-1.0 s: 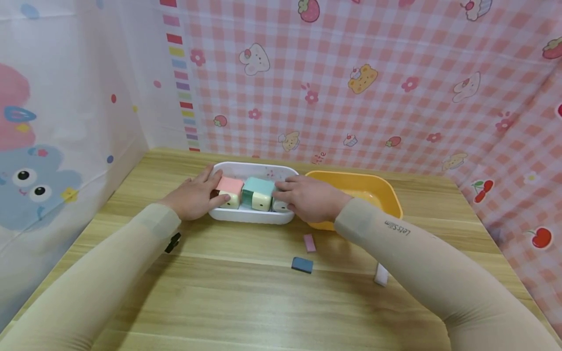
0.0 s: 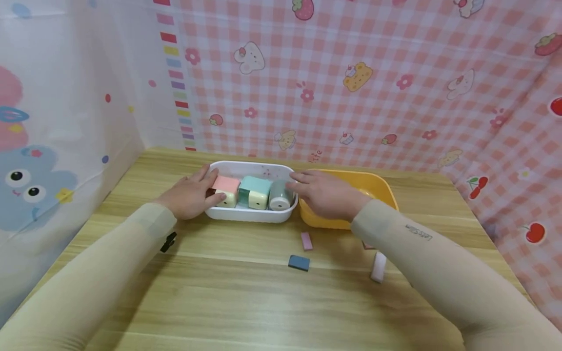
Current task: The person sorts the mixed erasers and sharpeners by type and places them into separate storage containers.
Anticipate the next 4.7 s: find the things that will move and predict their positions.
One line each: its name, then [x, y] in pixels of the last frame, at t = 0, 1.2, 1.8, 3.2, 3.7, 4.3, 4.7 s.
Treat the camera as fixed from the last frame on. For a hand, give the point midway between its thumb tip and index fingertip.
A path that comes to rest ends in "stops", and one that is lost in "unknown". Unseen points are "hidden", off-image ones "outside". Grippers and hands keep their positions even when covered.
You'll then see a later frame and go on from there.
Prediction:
right hand: [291, 191] [350, 192] [373, 195] [370, 199] stops

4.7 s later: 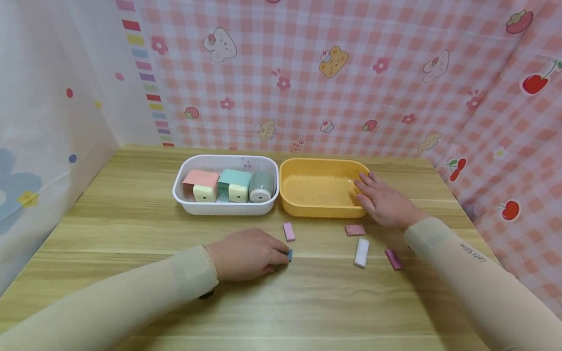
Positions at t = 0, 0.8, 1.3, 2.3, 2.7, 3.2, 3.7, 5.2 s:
blue eraser: [289, 255] [290, 250] [291, 247] [297, 199] [299, 189] [301, 186] [302, 183] [317, 168]
left hand: [280, 262] [282, 255] [282, 248] [290, 203] [291, 194] [295, 191] [296, 188] [310, 174]

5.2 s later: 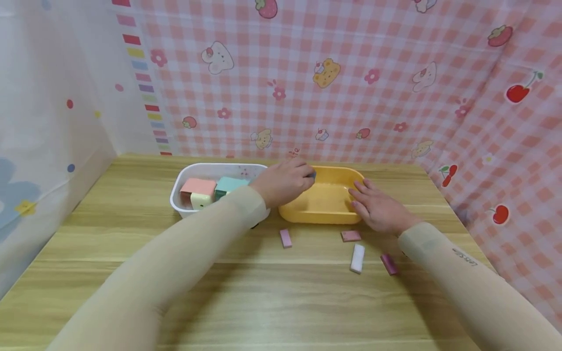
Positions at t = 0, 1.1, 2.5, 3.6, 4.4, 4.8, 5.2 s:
blue eraser: [313, 175] hidden [311, 209] stops
left hand: [306, 180] [310, 182] [289, 238] [284, 249] [287, 243] [288, 243] [291, 238]

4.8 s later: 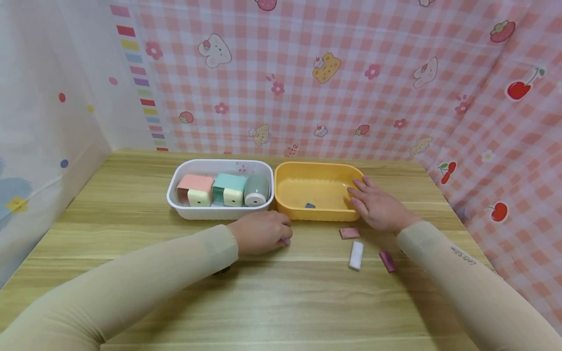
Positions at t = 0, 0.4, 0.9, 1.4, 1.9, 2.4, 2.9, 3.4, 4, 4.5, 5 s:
light pink eraser: [287, 240] [290, 235] [296, 219] [296, 207] [296, 199] [296, 192] [297, 184] [301, 179] [306, 172] [311, 174] [315, 176]
left hand: [287, 240] [290, 236] [294, 227] [297, 217] [296, 209] [296, 198] [296, 187] [302, 181] [304, 175] [310, 176] [315, 178]

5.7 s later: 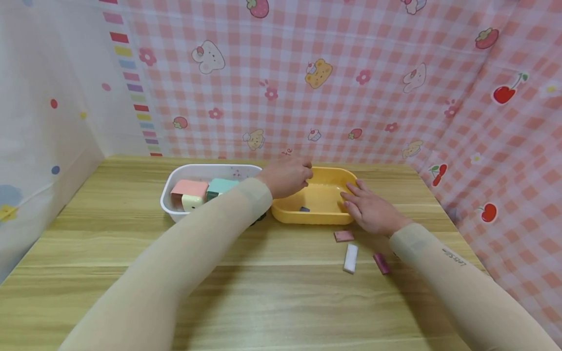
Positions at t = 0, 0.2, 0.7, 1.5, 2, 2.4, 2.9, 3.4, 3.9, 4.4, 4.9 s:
left hand: [307, 182] [306, 183] [306, 186] [305, 215] [304, 220] stops

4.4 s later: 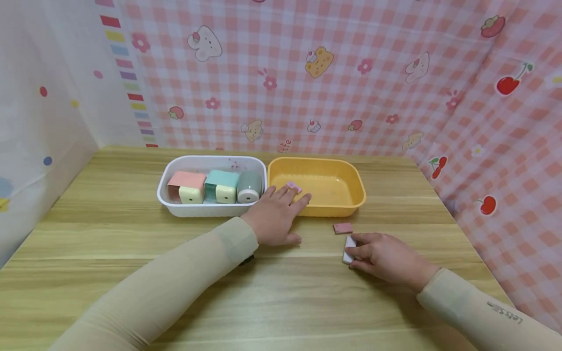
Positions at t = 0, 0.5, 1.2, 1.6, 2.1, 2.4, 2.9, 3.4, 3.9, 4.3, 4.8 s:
white eraser: [349, 250] [348, 249] [346, 239] [347, 231] [346, 220] [343, 212] [341, 194] [334, 186] [329, 180] [326, 177] [321, 175]
right hand: [343, 255] [342, 255] [339, 242] [340, 235] [340, 226] [334, 219] [335, 201] [329, 194] [323, 187] [321, 184] [317, 183]

